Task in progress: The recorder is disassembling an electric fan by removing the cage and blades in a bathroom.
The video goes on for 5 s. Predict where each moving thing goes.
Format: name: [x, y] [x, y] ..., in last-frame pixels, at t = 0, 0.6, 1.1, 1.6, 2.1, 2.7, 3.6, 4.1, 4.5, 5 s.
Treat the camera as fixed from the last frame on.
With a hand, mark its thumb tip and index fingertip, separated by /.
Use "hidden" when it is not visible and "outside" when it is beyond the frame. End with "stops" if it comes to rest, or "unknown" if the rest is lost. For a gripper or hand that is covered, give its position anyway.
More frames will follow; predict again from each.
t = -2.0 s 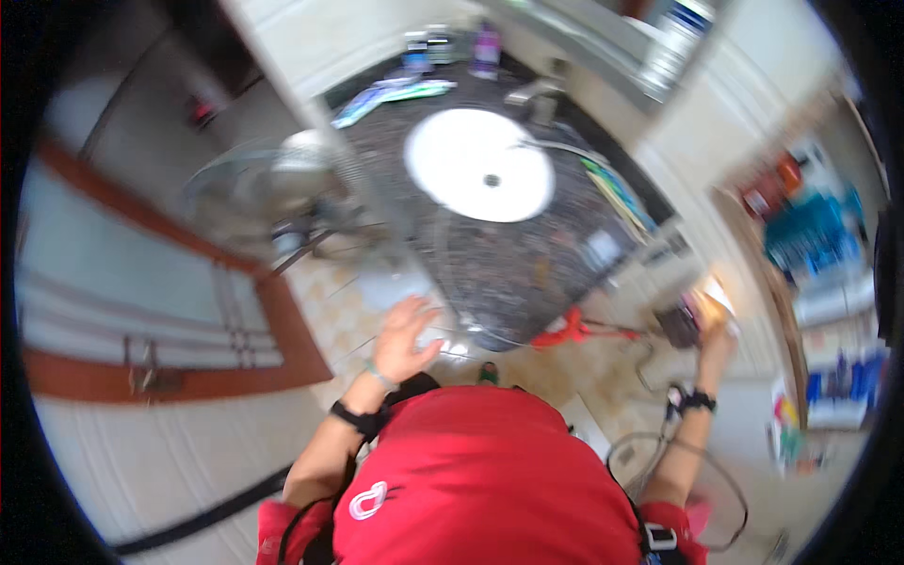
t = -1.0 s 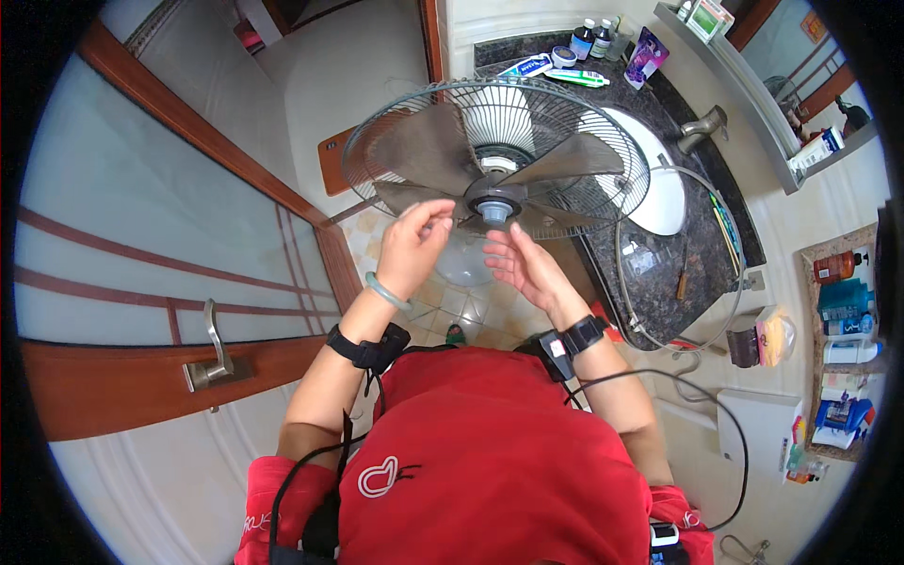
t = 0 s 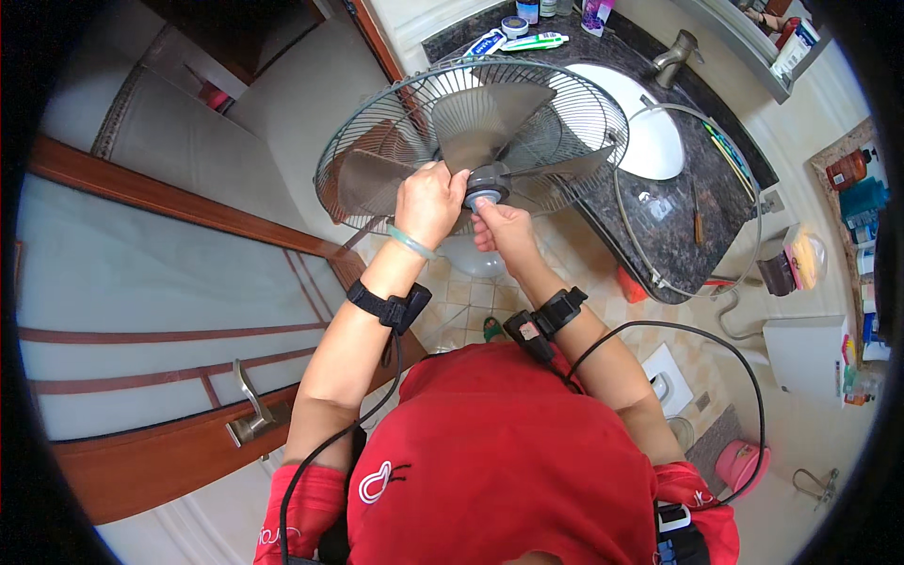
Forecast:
left hand: [468, 173]/[453, 180] [460, 179]/[448, 191] [456, 180]/[451, 190] [459, 178]/[458, 191] [456, 183]/[457, 190] stops
right hand: [479, 197]/[472, 218] [478, 205]/[479, 225] [481, 201]/[464, 223] [470, 209]/[492, 224] [502, 201]/[466, 231] [496, 205]/[495, 216] [488, 210]/[486, 223] [488, 214]/[485, 223] [487, 211]/[483, 222] [484, 210]/[498, 214]

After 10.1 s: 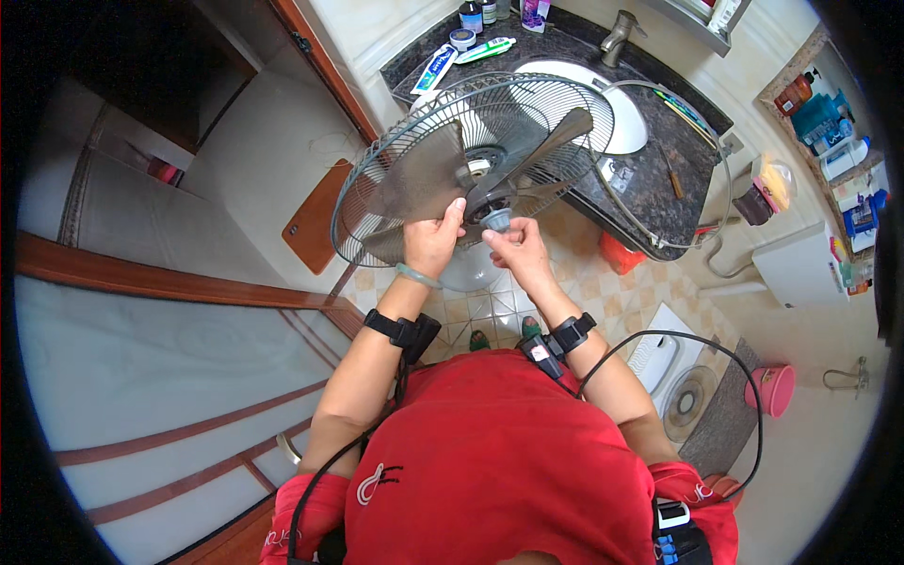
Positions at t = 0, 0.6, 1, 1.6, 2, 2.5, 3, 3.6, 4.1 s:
blue-gray fan blade cap: [496, 220] [496, 222] [495, 237] [656, 198] stops
right hand: [494, 224]/[499, 230] [500, 221]/[495, 235] [504, 232]/[494, 247] [658, 202]/[671, 188] [604, 195]/[614, 179] [502, 218]/[515, 183] [500, 223]/[517, 193] stops

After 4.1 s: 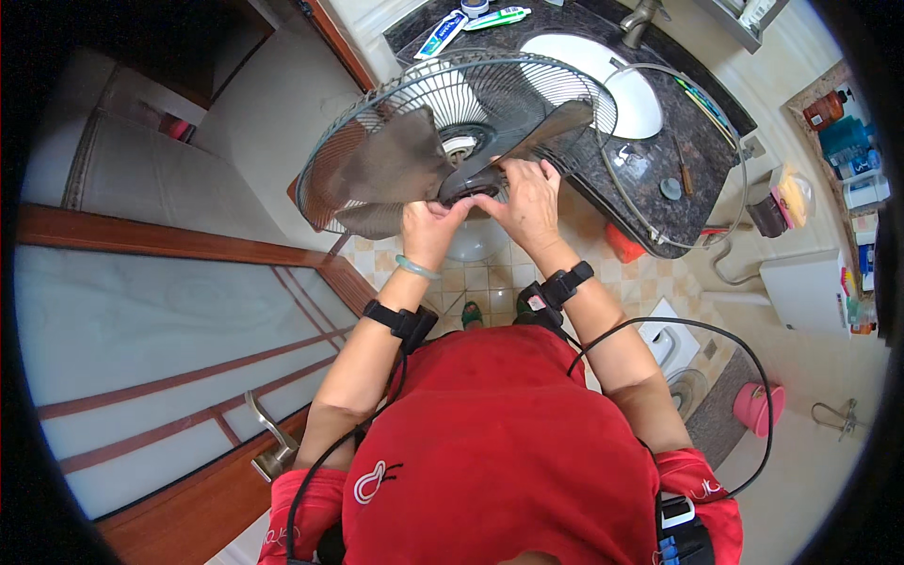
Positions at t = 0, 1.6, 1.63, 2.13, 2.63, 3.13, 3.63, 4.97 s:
translucent gray fan blade: [468, 179] [560, 294] [568, 296] [648, 348] [679, 405] [688, 406] [684, 401] hidden
left hand: [471, 204]/[441, 217] [545, 304]/[556, 277] [552, 306]/[566, 281] [639, 350]/[662, 332] [618, 330]/[631, 315] [619, 340]/[626, 326] [628, 373]/[632, 364] unknown
right hand: [481, 199]/[502, 168] [675, 342]/[656, 353] [675, 349]/[657, 363] [695, 412]/[691, 423] [677, 430]/[669, 431] [687, 421]/[682, 420] [662, 420]/[657, 415] [624, 341]/[625, 331]

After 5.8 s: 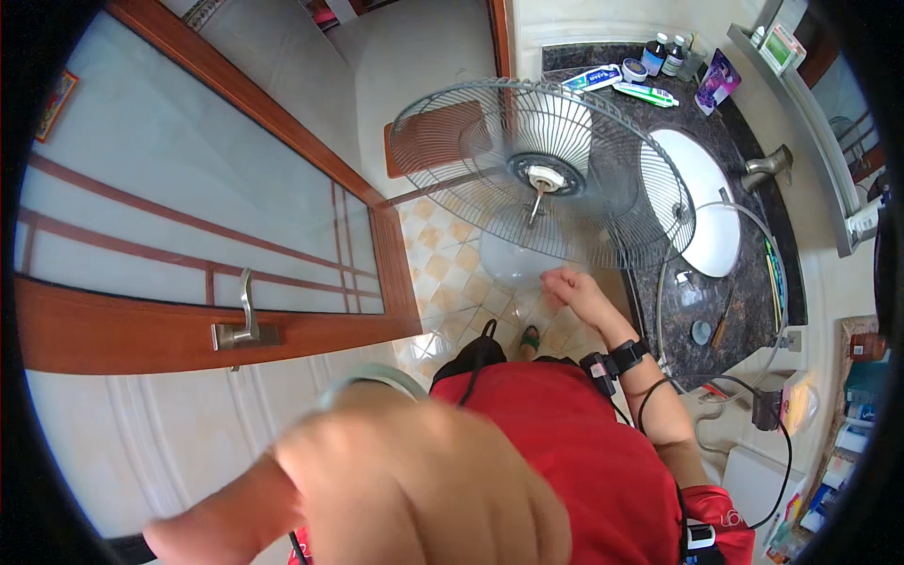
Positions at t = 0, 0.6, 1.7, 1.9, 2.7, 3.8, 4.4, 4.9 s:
left hand: [164, 513]/outside [446, 119]/[448, 105] [455, 123]/[460, 107] stops
right hand: [546, 283]/[543, 280] [545, 175]/[530, 195] [539, 176]/[540, 208] [535, 179]/[544, 210] [562, 176]/[544, 193] [564, 177]/[545, 195] [541, 180]/[554, 196] [565, 173]/[545, 195]

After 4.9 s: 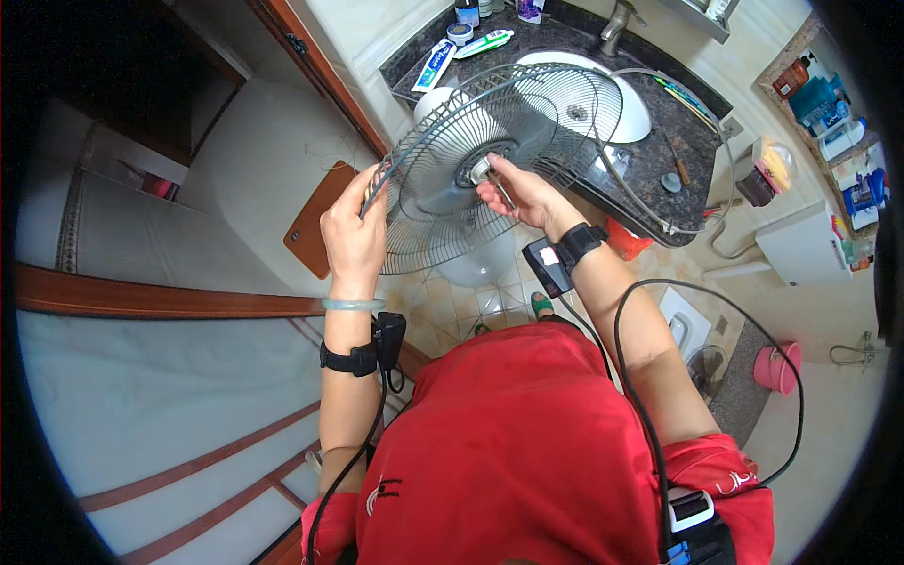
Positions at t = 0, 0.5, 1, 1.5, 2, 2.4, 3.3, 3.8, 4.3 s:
right hand: [490, 154]/[485, 184] [494, 156]/[492, 180] [503, 156]/[496, 169] [485, 185]/[505, 169] [482, 162]/[480, 187] [490, 161]/[488, 183] [487, 162]/[478, 189] [492, 161]/[490, 179] [487, 163]/[502, 173]

